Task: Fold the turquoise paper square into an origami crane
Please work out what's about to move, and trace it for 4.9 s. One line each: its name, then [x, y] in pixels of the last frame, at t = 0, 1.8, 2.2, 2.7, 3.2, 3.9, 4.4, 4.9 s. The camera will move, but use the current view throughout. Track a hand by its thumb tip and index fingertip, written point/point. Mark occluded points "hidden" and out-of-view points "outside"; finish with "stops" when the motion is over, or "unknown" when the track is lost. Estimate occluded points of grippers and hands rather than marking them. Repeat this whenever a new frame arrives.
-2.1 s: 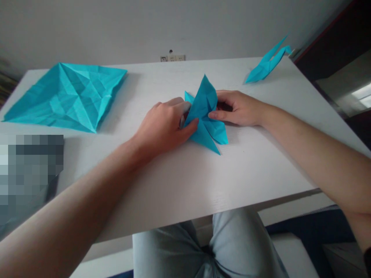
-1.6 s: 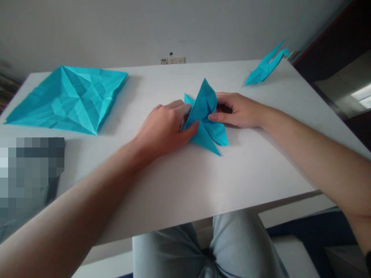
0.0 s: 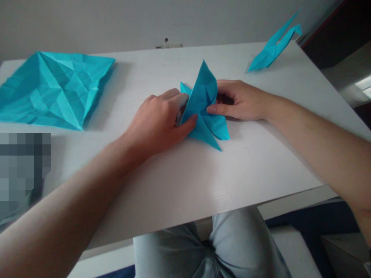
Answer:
left hand: [191, 118]/[185, 120] [192, 118]/[187, 119] [191, 117]/[188, 117] [191, 117]/[187, 116] [191, 116]/[187, 117] [185, 102]/[184, 115] [187, 113]/[188, 108] [187, 109]/[186, 112]

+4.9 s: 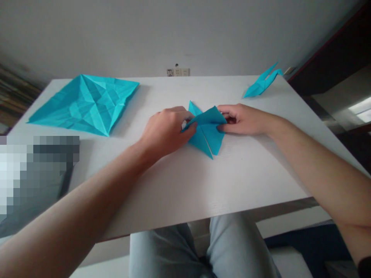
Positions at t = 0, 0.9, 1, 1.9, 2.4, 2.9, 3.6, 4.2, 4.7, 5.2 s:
left hand: [192, 124]/[191, 126] [194, 125]/[197, 112] [194, 125]/[197, 116] [193, 128]/[190, 130] stops
right hand: [215, 135]/[209, 126] [218, 112]/[219, 119] [218, 112]/[218, 119] [219, 116]/[214, 121] [216, 125]/[214, 122] stops

